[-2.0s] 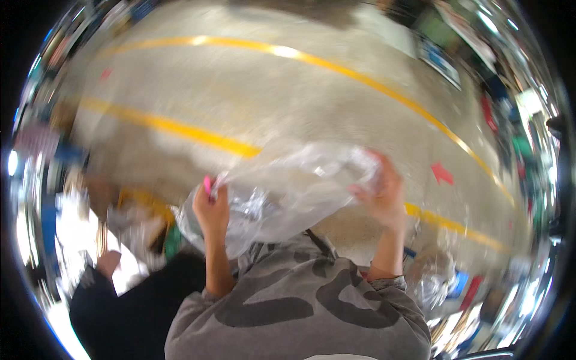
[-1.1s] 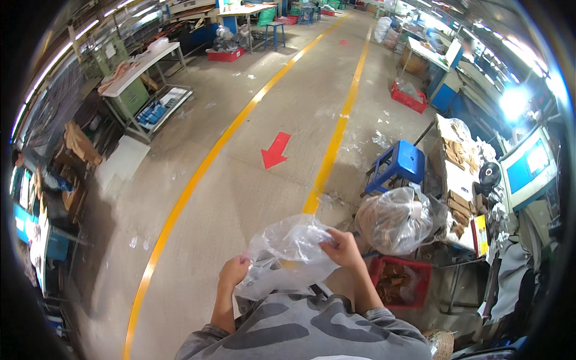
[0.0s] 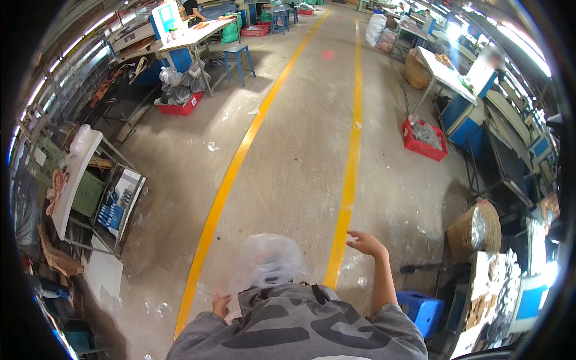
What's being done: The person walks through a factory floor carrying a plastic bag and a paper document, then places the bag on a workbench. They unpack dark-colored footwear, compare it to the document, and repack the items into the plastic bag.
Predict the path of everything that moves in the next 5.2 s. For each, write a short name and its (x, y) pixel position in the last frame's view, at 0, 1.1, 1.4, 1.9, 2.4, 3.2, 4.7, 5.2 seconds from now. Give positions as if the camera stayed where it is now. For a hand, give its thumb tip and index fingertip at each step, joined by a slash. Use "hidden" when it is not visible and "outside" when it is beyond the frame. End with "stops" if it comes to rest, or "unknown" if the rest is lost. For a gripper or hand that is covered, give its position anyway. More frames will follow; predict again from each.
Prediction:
translucent whitish plastic bag: (265, 263) (246, 101) (255, 78) (257, 45) (275, 36) hidden hidden hidden
pink pen: hidden (252, 109) (261, 77) (270, 46) (272, 35) (295, 22) (299, 8) (304, 9)
left hand: (231, 299)/(224, 293) (257, 108)/(258, 112) (256, 77)/(253, 80) (272, 46)/(270, 49) (275, 35)/(274, 37) (297, 22)/(296, 23) (301, 8)/(302, 9) (304, 8)/(305, 9)
right hand: (347, 244)/(348, 234) (319, 67)/(318, 70) (309, 61)/(310, 65) (325, 51)/(325, 53) (316, 30)/(316, 33) (327, 16)/(327, 18) (318, 9)/(318, 10) outside

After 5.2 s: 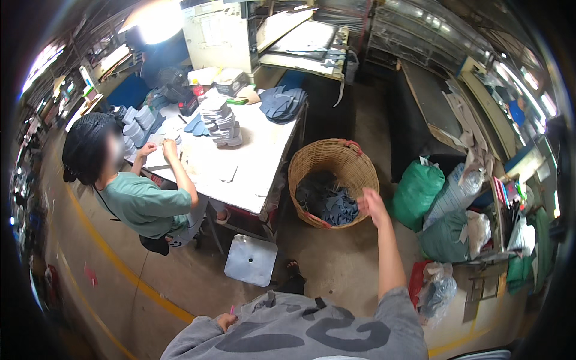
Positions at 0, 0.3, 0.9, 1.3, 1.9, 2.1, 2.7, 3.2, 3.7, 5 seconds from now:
translucent whitish plastic bag: hidden hidden (262, 295) (279, 306) (304, 321) (306, 335) hidden hidden (85, 311) (69, 214)
pink pen: (231, 310) (241, 290) hidden hidden (306, 333) hidden hidden hidden hidden (65, 214)
white paper strip with handwriting: hidden hidden outside outside (305, 54) (281, 195) (146, 341) (82, 315) (55, 272) (43, 175)
left hand: (240, 315)/(239, 318) (249, 293)/(249, 298) (266, 287)/(269, 290) (279, 291)/(283, 294) (308, 325)/(310, 326) (309, 348)/(312, 349) outside (142, 346)/(144, 345) (89, 297)/(91, 297) (66, 213)/(68, 213)
right hand: (365, 194)/(362, 192) (293, 129)/(288, 133) (240, 16)/(237, 18) (235, 0)/(236, 1) (291, 58)/(290, 62) (253, 212)/(253, 217) (130, 348)/(132, 352) (71, 319)/(70, 317) (52, 275)/(49, 271) (40, 180)/(39, 179)

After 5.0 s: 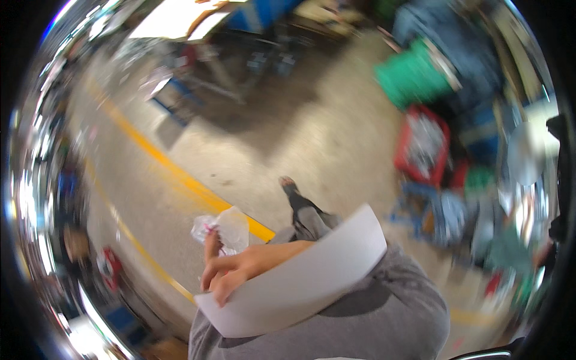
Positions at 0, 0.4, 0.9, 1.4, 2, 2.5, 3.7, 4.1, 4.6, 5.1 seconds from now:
translucent whitish plastic bag: (227, 230) (204, 220) (157, 197) (120, 172) (97, 143) (69, 117) (63, 115) (56, 118) stops
pink pen: (211, 230) (171, 209) (142, 190) (122, 168) (92, 144) (71, 112) hidden (58, 114) (55, 117) (52, 120)
white paper strip with handwriting: (297, 283) (108, 107) (81, 101) (73, 86) (71, 78) (68, 104) (62, 120) (57, 113) stops
left hand: (216, 230)/(218, 225) (223, 247)/(224, 244) (144, 189)/(147, 189) (123, 164)/(127, 165) (91, 143)/(94, 145) (70, 113)/(74, 111) (63, 117)/(64, 117) (58, 112)/(59, 112) (56, 111)/(57, 112) (52, 115)/(53, 115)
right hand: (246, 305)/(227, 299) (105, 127)/(103, 133) (83, 105)/(79, 106) (73, 92)/(71, 93) (70, 89)/(69, 88) (69, 101)/(71, 102) (46, 100)/(45, 100) (53, 107)/(51, 108) (55, 107)/(55, 108) (53, 113)/(53, 113)

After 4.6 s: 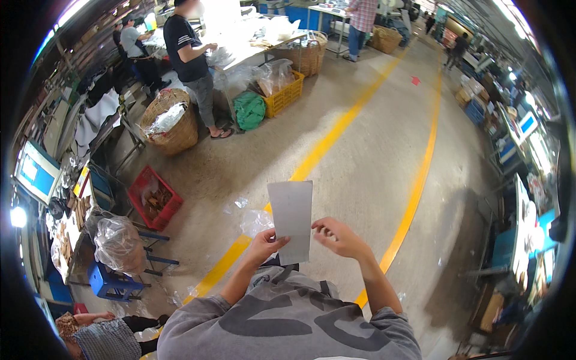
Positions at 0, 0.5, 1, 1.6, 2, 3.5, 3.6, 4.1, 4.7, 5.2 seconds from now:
translucent whitish plastic bag: (256, 223) (298, 99) (331, 58) (315, 33) (306, 35) (321, 15) (318, 16) (322, 17) (317, 20) (295, 10)
pink pen: (241, 242) (287, 110) (310, 54) (294, 30) (290, 31) (336, 22) (328, 21) (312, 10) (302, 17) (274, 4)
white paper strip with handwriting: (292, 221) (325, 99) (317, 59) (300, 33) (295, 33) (340, 23) (335, 24) (322, 21) (308, 19) (280, 7)
clear plastic bag with small label: hidden (278, 30) (278, 30) (278, 30) (277, 37) (336, 19) (340, 17) (334, 12) (318, 19) (288, 9)
left hand: (289, 239)/(290, 233) (320, 97)/(324, 100) (312, 55)/(315, 58) (293, 29)/(294, 31) (291, 32)/(282, 28) (338, 21)/(337, 22) (330, 21)/(331, 22) (315, 11)/(316, 13) (304, 17)/(305, 20) (276, 5)/(276, 7)
right hand: (319, 235)/(316, 228) (331, 108)/(329, 104) (341, 50)/(338, 50) (305, 14)/(302, 14) (284, 37)/(282, 37) (342, 16)/(339, 18) (350, 13)/(347, 15) (347, 10)/(347, 11) (325, 17)/(321, 19) (288, 4)/(287, 5)

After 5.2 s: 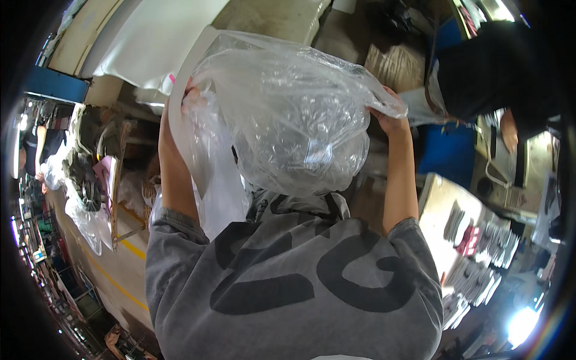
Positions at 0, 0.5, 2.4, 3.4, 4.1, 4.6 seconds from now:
translucent whitish plastic bag: (219, 184) (235, 81) outside outside outside outside
pink pen: (172, 79) (209, 7) hidden outside outside outside
white paper strip with handwriting: (183, 112) (222, 13) outside outside outside outside
clear plastic bag with small label: (292, 117) (290, 33) hidden outside outside outside
left hand: (190, 78)/(204, 80) (221, 6)/(230, 8) outside outside outside outside
right hand: (381, 89)/(373, 85) (355, 17)/(350, 16) outside outside outside outside

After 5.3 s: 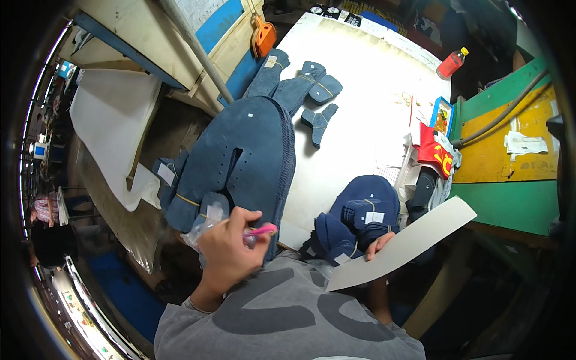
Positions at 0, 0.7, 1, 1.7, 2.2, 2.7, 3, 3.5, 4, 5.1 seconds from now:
translucent whitish plastic bag: (200, 232) (222, 198) (223, 198) (222, 199) (222, 197) (230, 256) (228, 259) (210, 260) (224, 199) (227, 203)
pink pen: (261, 231) (261, 219) (265, 222) (263, 222) (263, 219) (245, 218) (246, 218) (246, 217) hidden hidden
white paper strip with handwriting: (405, 246) (410, 253) (409, 255) (409, 257) (406, 259) (297, 232) (287, 249) (308, 266) (308, 261) (308, 266)
clear plastic bag with small label: (330, 280) (319, 269) (320, 268) (321, 270) (319, 267) (330, 289) (329, 299) (368, 303) (377, 282) (386, 271)
left hand: (263, 228)/(255, 217) (266, 234)/(274, 198) (264, 235)/(275, 214) (264, 232)/(266, 216) (266, 233)/(272, 205) (262, 224)/(263, 209) (250, 213)/(260, 209) (252, 224)/(262, 211) (252, 234)/(260, 217) (244, 230)/(267, 208)
right hand: (397, 253)/(378, 246) (400, 262)/(385, 251) (401, 262)/(385, 250) (403, 262)/(387, 251) (392, 261)/(377, 247) (327, 263)/(328, 250) (324, 276)/(321, 260) (380, 295)/(372, 295) (392, 264)/(378, 270) (410, 256)/(396, 251)

